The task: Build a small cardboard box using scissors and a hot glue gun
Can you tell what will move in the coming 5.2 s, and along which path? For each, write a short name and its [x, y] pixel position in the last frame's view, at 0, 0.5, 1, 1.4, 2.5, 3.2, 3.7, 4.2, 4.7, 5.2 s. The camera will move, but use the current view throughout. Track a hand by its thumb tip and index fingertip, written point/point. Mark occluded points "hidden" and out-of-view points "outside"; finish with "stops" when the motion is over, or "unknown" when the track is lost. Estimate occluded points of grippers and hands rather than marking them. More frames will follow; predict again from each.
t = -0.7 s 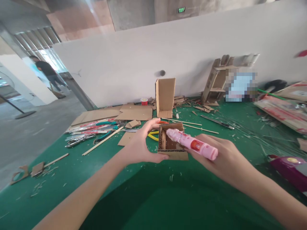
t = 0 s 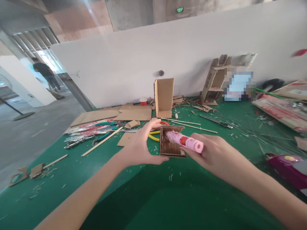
small open cardboard box: [173, 142] [172, 141] [172, 141] [171, 140] [171, 141] [169, 138] [174, 146] [173, 145] [169, 137] [172, 143]
pink hot glue gun: [186, 142] [188, 141] [188, 142] [190, 143] [185, 140] [195, 139] [189, 144] [184, 149] [192, 132] [201, 138]
left hand: [167, 161]/[162, 121] [167, 161]/[163, 120] [167, 161]/[164, 122] [165, 160]/[163, 122] [167, 158]/[163, 121] [163, 154]/[160, 118] [167, 154]/[170, 128] [165, 154]/[170, 128] [163, 145]/[165, 122] [165, 157]/[165, 118]
right hand: [186, 146]/[196, 153] [187, 145]/[203, 154] [187, 146]/[200, 152] [191, 146]/[199, 154] [185, 145]/[197, 153] [193, 145]/[205, 155] [189, 149]/[197, 155] [184, 152]/[196, 156] [191, 140]/[204, 159] [198, 147]/[215, 158]

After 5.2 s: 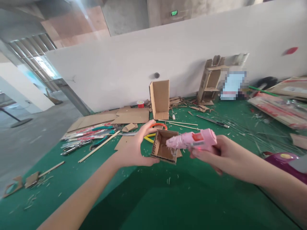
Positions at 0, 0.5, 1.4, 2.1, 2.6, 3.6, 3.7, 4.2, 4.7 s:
pink hot glue gun: [193, 141] [183, 144] [171, 148] [173, 149] [174, 149] [174, 149] [173, 150] [175, 147] [171, 149]
left hand: [158, 161]/[157, 121] [150, 147]/[152, 126] [164, 164]/[158, 145] stops
right hand: [190, 150]/[207, 160] [184, 153]/[206, 163] [174, 158]/[178, 166] [174, 156]/[182, 169] [175, 158]/[183, 170] [174, 157]/[178, 168] [174, 158]/[179, 168] [176, 156]/[180, 165] [174, 156]/[178, 164]

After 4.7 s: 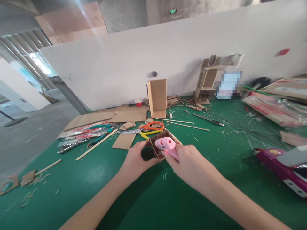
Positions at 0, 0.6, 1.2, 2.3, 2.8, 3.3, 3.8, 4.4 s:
small open cardboard box: [162, 146] [162, 145] [161, 145] [155, 139] [154, 138] [152, 136] [152, 139] [153, 145]
pink hot glue gun: [166, 145] [168, 143] [169, 146] [178, 137] [181, 137] [174, 145] [176, 141] [188, 143]
left hand: [160, 159]/[155, 144] [159, 158]/[153, 143] [158, 158]/[151, 142] [155, 153]/[147, 140] [153, 151]/[146, 138] [153, 151]/[141, 135] [152, 152]/[141, 141] [149, 159]/[140, 123]
right hand: [169, 152]/[173, 159] [168, 151]/[177, 164] [170, 154]/[175, 164] [172, 144]/[189, 163] [176, 144]/[190, 161] [173, 153]/[174, 158] [175, 149]/[182, 158] [184, 150]/[203, 163]

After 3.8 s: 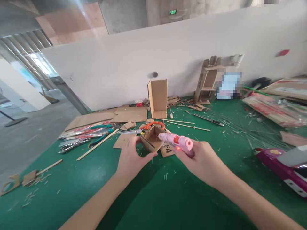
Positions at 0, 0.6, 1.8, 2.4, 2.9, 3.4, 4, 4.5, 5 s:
small open cardboard box: [153, 139] [155, 145] [152, 151] [151, 153] [151, 152] [150, 150] [151, 151] [150, 150] [149, 148]
pink hot glue gun: [178, 141] [190, 143] [191, 146] [188, 149] [192, 146] [195, 144] [199, 143] [198, 145] [196, 150]
left hand: [154, 152]/[143, 141] [151, 158]/[141, 123] [148, 166]/[148, 136] [148, 169]/[149, 138] [146, 167]/[145, 136] [145, 166]/[144, 135] [147, 170]/[146, 137] [146, 168]/[146, 136] [146, 165]/[144, 134]
right hand: [177, 149]/[184, 157] [186, 150]/[204, 163] [187, 152]/[192, 157] [185, 156]/[187, 157] [187, 152]/[187, 154] [191, 150]/[189, 154] [192, 150]/[192, 157] [193, 152]/[200, 162] [193, 159]/[197, 165]

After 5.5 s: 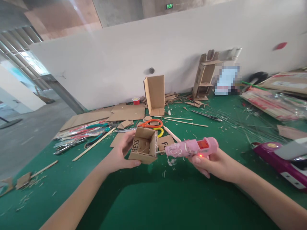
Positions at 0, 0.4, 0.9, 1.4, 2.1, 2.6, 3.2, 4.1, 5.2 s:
small open cardboard box: [144, 145] [146, 148] [145, 149] [145, 149] [145, 147] [144, 145] [141, 136] stops
pink hot glue gun: [193, 148] [194, 140] [195, 139] [194, 141] [194, 145] [193, 149] [200, 153] [191, 162] [192, 162]
left hand: [141, 163]/[139, 132] [141, 167]/[141, 134] [140, 168]/[141, 134] [140, 168]/[142, 134] [141, 164]/[141, 132] [141, 161]/[139, 131] [146, 149]/[128, 129] [143, 148]/[124, 128] [142, 149]/[125, 128]
right hand: [190, 157]/[195, 164] [191, 147]/[190, 155] [190, 146]/[195, 157] [190, 148]/[194, 157] [189, 153]/[192, 159] [189, 157]/[196, 165] [188, 158]/[183, 164] [180, 171]/[190, 181] [180, 170]/[187, 180]

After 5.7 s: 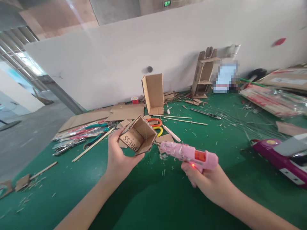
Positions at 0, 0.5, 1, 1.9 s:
pink hot glue gun: [190, 155] [191, 149] [191, 148] [198, 147]
left hand: [141, 149]/[122, 129] [142, 150]/[123, 129] [143, 150]/[124, 129] [142, 151]/[134, 135]
right hand: [179, 164]/[189, 174] [180, 155]/[180, 159] [181, 154]/[182, 165] [191, 151]/[182, 159]

